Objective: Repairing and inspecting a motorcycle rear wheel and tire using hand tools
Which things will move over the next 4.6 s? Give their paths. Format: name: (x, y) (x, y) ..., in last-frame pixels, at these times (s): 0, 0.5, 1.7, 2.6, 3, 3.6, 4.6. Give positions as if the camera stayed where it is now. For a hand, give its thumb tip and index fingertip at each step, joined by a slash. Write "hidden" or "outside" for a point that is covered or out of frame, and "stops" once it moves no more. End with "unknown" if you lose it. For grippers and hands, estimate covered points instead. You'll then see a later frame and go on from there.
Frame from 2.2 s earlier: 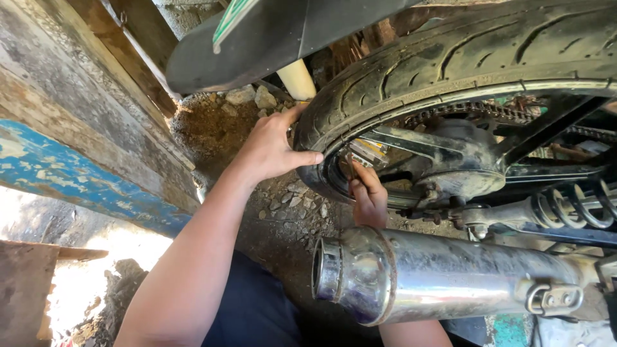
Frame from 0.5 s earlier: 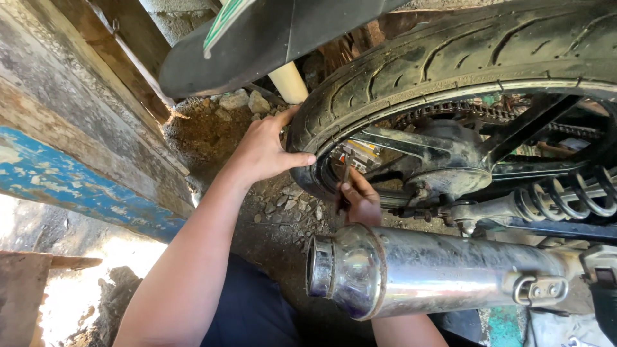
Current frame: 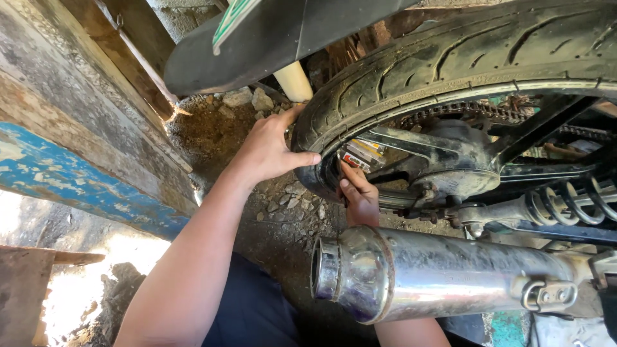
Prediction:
small metal wrench: (341, 177) (337, 170) (337, 170) (342, 174) (339, 171) (347, 173) (327, 175)
right hand: (340, 181)/(345, 163) (342, 182)/(331, 165) (335, 176)/(340, 160) (340, 181)/(347, 165) (335, 179)/(342, 163) (342, 181)/(347, 165) (326, 178)/(329, 163)

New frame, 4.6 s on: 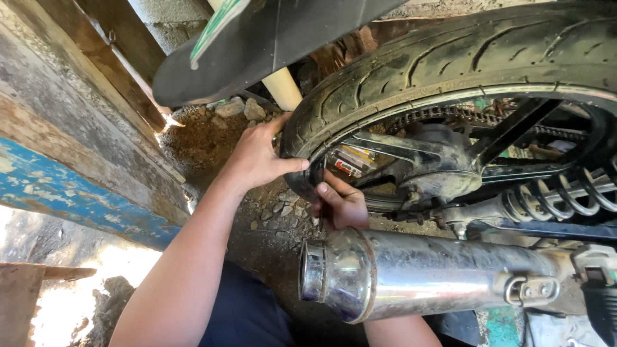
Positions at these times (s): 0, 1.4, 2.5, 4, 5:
small metal wrench: (321, 183) (330, 167) stops
right hand: (321, 186)/(323, 171) (331, 174)/(332, 156) stops

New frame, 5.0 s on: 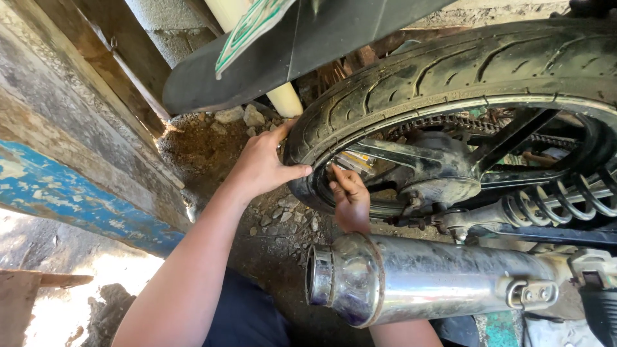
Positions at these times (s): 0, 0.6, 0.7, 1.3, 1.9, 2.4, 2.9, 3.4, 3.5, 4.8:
right hand: (331, 182)/(334, 165) (326, 184)/(334, 165) (321, 188)/(329, 171) (332, 187)/(337, 172) (328, 176)/(333, 160) (335, 179)/(331, 177) (333, 176)/(337, 162) (330, 168)/(333, 157) (330, 167)/(333, 156) (340, 179)/(343, 167)

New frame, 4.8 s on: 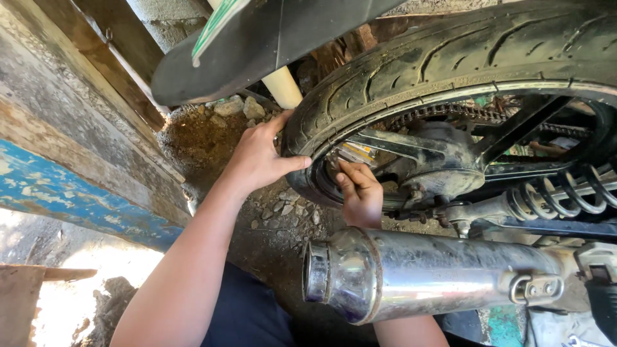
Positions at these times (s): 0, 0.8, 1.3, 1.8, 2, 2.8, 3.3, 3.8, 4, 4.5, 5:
small metal wrench: (336, 168) (326, 170) (341, 180) (330, 169) (329, 166) (339, 177) (331, 161) (330, 157) (333, 158) (335, 173) (335, 158)
right hand: (338, 173)/(341, 161) (322, 176)/(328, 161) (341, 178)/(340, 170) (329, 175)/(334, 161) (328, 173)/(333, 158) (333, 178)/(338, 169) (331, 167)/(335, 151) (329, 161)/(333, 147) (330, 165)/(333, 151) (334, 173)/(330, 170) (333, 163)/(336, 150)

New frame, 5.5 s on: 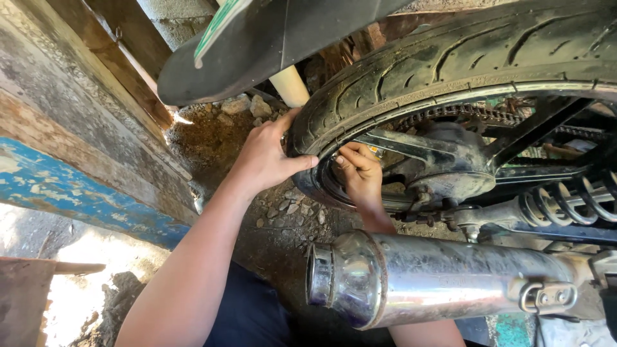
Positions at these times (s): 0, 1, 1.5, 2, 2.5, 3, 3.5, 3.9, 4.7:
small metal wrench: (336, 156) (336, 159) (345, 176) (338, 159) (336, 159) (334, 176) (341, 158) (337, 155) (341, 165)
right hand: (335, 158)/(337, 147) (334, 164)/(336, 151) (342, 169)/(338, 171) (336, 163)/(340, 150) (333, 165)/(338, 151) (331, 170)/(331, 169) (339, 164)/(344, 151) (334, 159)/(338, 148) (342, 173)/(346, 159)

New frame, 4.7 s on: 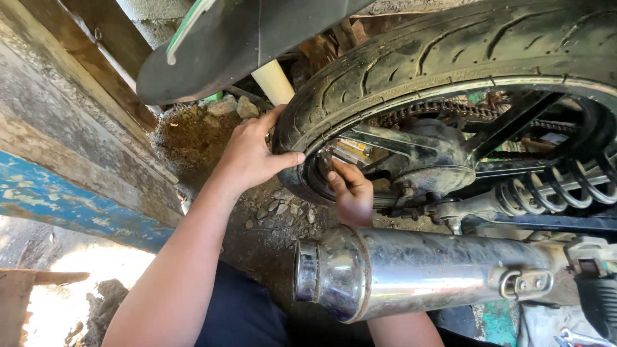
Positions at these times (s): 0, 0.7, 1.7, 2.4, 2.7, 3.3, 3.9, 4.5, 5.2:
small metal wrench: (329, 166) (324, 157) (335, 179) (321, 164) (321, 162) (331, 166) (323, 160) (334, 176) (324, 164)
left hand: (301, 161)/(283, 107) (302, 163)/(288, 109) (301, 158)/(283, 105) (302, 159)/(285, 104) (301, 159)/(284, 104) (303, 159)/(286, 106) (303, 157)/(286, 103) (301, 162)/(286, 107) (300, 170)/(289, 120)
right hand: (330, 173)/(333, 160) (324, 162)/(326, 150) (333, 172)/(332, 169) (321, 169)/(327, 156) (319, 167)/(326, 153) (328, 174)/(335, 162) (319, 167)/(324, 152) (334, 174)/(327, 166) (326, 170)/(327, 156)

